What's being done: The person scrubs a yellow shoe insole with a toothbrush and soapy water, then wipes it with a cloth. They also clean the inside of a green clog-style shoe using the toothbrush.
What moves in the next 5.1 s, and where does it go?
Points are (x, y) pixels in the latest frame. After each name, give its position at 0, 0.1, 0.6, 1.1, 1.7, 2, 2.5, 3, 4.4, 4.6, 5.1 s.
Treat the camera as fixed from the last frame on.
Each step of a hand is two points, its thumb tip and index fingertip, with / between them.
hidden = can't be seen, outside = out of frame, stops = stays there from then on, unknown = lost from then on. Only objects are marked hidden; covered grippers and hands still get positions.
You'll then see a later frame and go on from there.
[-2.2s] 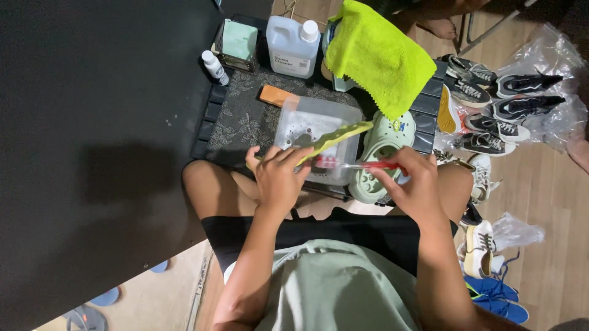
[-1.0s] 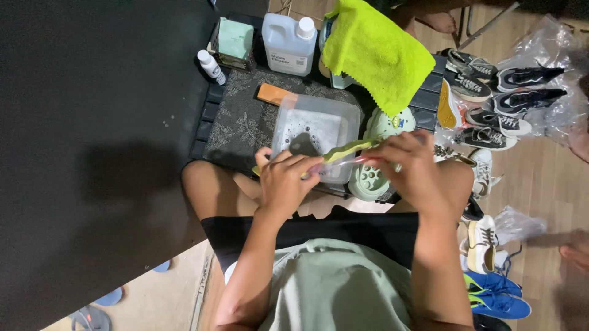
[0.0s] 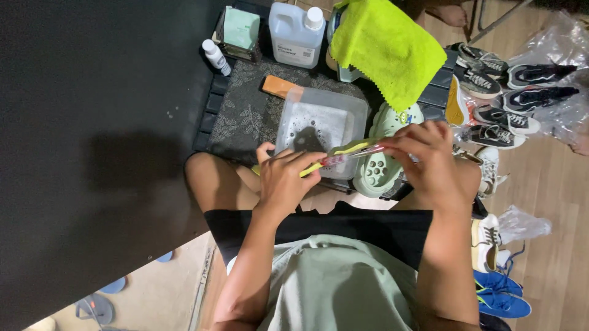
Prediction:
yellow shoe insole: (320, 163) (330, 161) (322, 162) (329, 164) (330, 164) (328, 164) (326, 158) (323, 161) (290, 139) (293, 134) (270, 113)
red and clear toothbrush: (364, 152) (352, 156) (346, 162) (349, 158) (352, 158) (354, 157) (347, 156) (343, 158) (346, 158) (347, 169) (349, 167)
left hand: (314, 167)/(324, 158) (318, 167)/(329, 157) (318, 171)/(322, 162) (316, 168)/(324, 161) (316, 167)/(324, 162) (315, 168)/(321, 162) (312, 167)/(317, 160) (314, 167)/(320, 160) (286, 152)/(290, 142) (289, 151)/(292, 138) (260, 139)/(248, 125)
right hand: (378, 152)/(373, 149) (365, 155)/(359, 152) (369, 158)/(363, 157) (368, 155)/(360, 155) (367, 156)/(362, 156) (371, 154)/(363, 154) (372, 152)/(361, 152) (367, 153)/(352, 155) (363, 172)/(357, 167) (363, 182)/(361, 181) (363, 180)/(359, 177)

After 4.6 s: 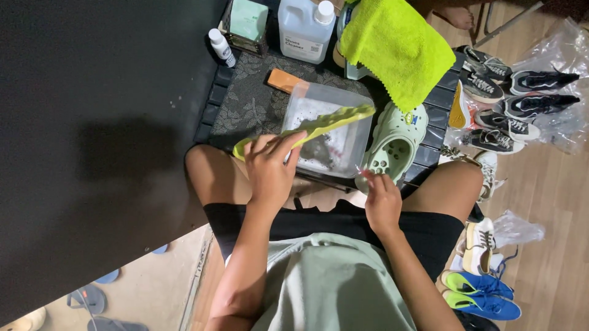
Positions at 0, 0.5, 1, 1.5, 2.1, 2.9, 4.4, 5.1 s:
yellow shoe insole: (306, 129) (284, 106) (314, 133) (326, 151) (324, 155) (329, 154) (294, 120) (306, 121)
red and clear toothbrush: (355, 168) (357, 167) (363, 167) (358, 162) (362, 155) (349, 157) (346, 149) (348, 170)
left hand: (300, 146)/(306, 133) (272, 132)/(261, 117) (297, 152)/(299, 135) (307, 163)/(323, 157) (312, 164)/(324, 157) (314, 160)/(331, 153) (282, 147)/(275, 131) (295, 147)/(285, 133)
right hand: (370, 183)/(368, 181) (370, 181)/(367, 177) (369, 177)/(374, 180) (362, 164)/(372, 158) (367, 158)/(377, 156) (355, 159)/(364, 155) (364, 158)/(357, 152) (364, 181)/(362, 178)

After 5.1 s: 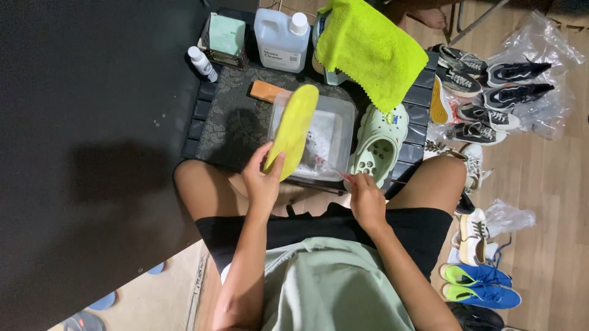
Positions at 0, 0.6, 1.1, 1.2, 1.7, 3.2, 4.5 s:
yellow shoe insole: (293, 131) (311, 142) (312, 156) (312, 154) (311, 144) (318, 147) (317, 163)
red and clear toothbrush: (339, 174) (341, 173) (346, 173) (344, 172) (339, 179) (338, 183) (370, 160)
left hand: (284, 156)/(273, 144) (306, 157)/(300, 147) (311, 164)/(309, 156) (312, 164)/(311, 155) (309, 157)/(313, 144) (313, 160)/(316, 150) (314, 168)/(321, 165)
right hand: (355, 183)/(353, 181) (355, 186)/(353, 184) (355, 186)/(355, 183) (355, 185)/(355, 181) (353, 189)/(353, 186) (349, 193)/(351, 190) (374, 166)/(387, 162)

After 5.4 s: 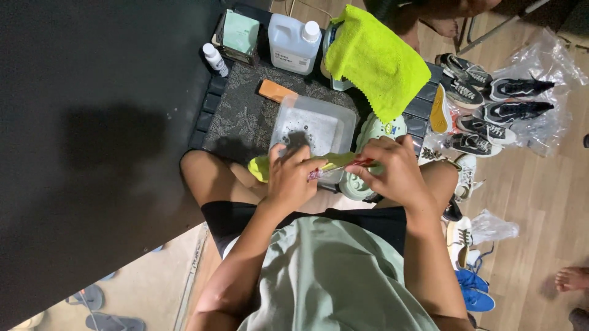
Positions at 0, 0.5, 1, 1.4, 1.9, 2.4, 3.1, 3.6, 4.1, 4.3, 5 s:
yellow shoe insole: (321, 163) (317, 165) (323, 160) (314, 158) (319, 156) (318, 157) (313, 155) (319, 157) (311, 157) (317, 156) (306, 153)
red and clear toothbrush: (346, 166) (366, 159) (347, 163) (367, 156) (350, 160) (354, 159) (353, 157) (346, 159) (362, 153) (343, 159) (361, 151)
left hand: (312, 176)/(325, 168) (312, 171)/(322, 167) (312, 171)/(324, 163) (307, 168)/(320, 163) (306, 168)/(318, 163) (305, 169)/(317, 164) (304, 167)/(311, 161) (307, 169)/(315, 163) (303, 167)/(313, 161) (305, 167)/(314, 161) (299, 164)/(309, 158)
right hand: (350, 167)/(362, 165) (367, 162)/(379, 160) (350, 163)/(362, 162) (373, 158)/(384, 156) (362, 160)/(372, 157) (362, 160)/(373, 158) (362, 160)/(372, 159) (352, 159)/(360, 159) (365, 156)/(374, 156) (352, 159)/(359, 156) (369, 154)/(373, 153)

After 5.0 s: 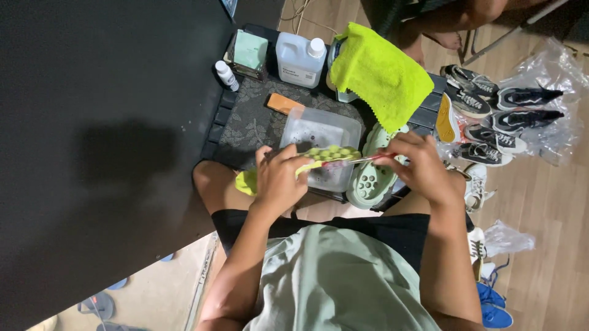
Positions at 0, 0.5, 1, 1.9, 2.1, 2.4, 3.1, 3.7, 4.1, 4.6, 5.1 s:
yellow shoe insole: (309, 163) (319, 164) (260, 148) (276, 142) (283, 140) (287, 142) (301, 150) (291, 159) (302, 173) (303, 180) (305, 180)
red and clear toothbrush: (363, 160) (342, 165) (339, 162) (346, 169) (341, 180) (343, 182) (343, 178) (390, 154) (359, 172) (352, 173) (347, 171)
left hand: (303, 174)/(312, 168) (308, 174)/(318, 167) (257, 159)/(247, 155) (270, 150)/(263, 147) (277, 148)/(270, 146) (280, 151)/(272, 147) (294, 160)/(287, 149) (299, 165)/(303, 159) (309, 176)/(316, 168) (317, 184)/(326, 173) (314, 180)/(326, 174)
right hand: (371, 162)/(375, 161) (354, 165)/(360, 163) (358, 172)/(352, 170) (357, 180)/(355, 178) (355, 192)/(352, 189) (357, 196)/(355, 190) (355, 192)/(354, 188) (387, 162)/(394, 154) (364, 176)/(372, 169) (355, 174)/(363, 171) (354, 173)/(362, 171)

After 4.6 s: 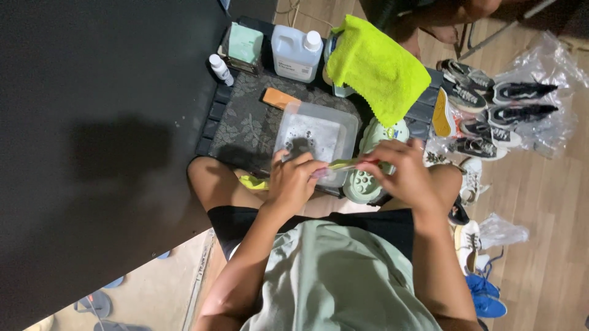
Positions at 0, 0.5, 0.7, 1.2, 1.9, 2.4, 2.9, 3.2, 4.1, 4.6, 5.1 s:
yellow shoe insole: (302, 173) (303, 173) (301, 172) (305, 167) (305, 171) (304, 171) (293, 166) (286, 162) (281, 161) (303, 155) (305, 163)
red and clear toothbrush: (351, 165) (346, 164) (342, 164) (359, 157) (355, 160) (347, 163) (387, 153) (349, 163) (339, 171) (341, 177) (347, 174)
left hand: (315, 178)/(325, 166) (313, 173)/(325, 167) (312, 174)/(324, 167) (311, 171)/(322, 164) (313, 172)/(321, 167) (311, 173)/(321, 166) (299, 170)/(309, 163) (294, 163)/(297, 150) (291, 164)/(294, 148) (311, 159)/(320, 144) (322, 163)/(334, 153)
right hand: (354, 167)/(362, 164) (353, 165)/(361, 164) (347, 166)/(355, 163) (367, 161)/(374, 157) (356, 162)/(363, 160) (351, 163)/(358, 161) (391, 156)/(399, 152) (367, 173)/(364, 173) (354, 186)/(347, 177) (355, 192)/(350, 184) (354, 187)/(352, 183)

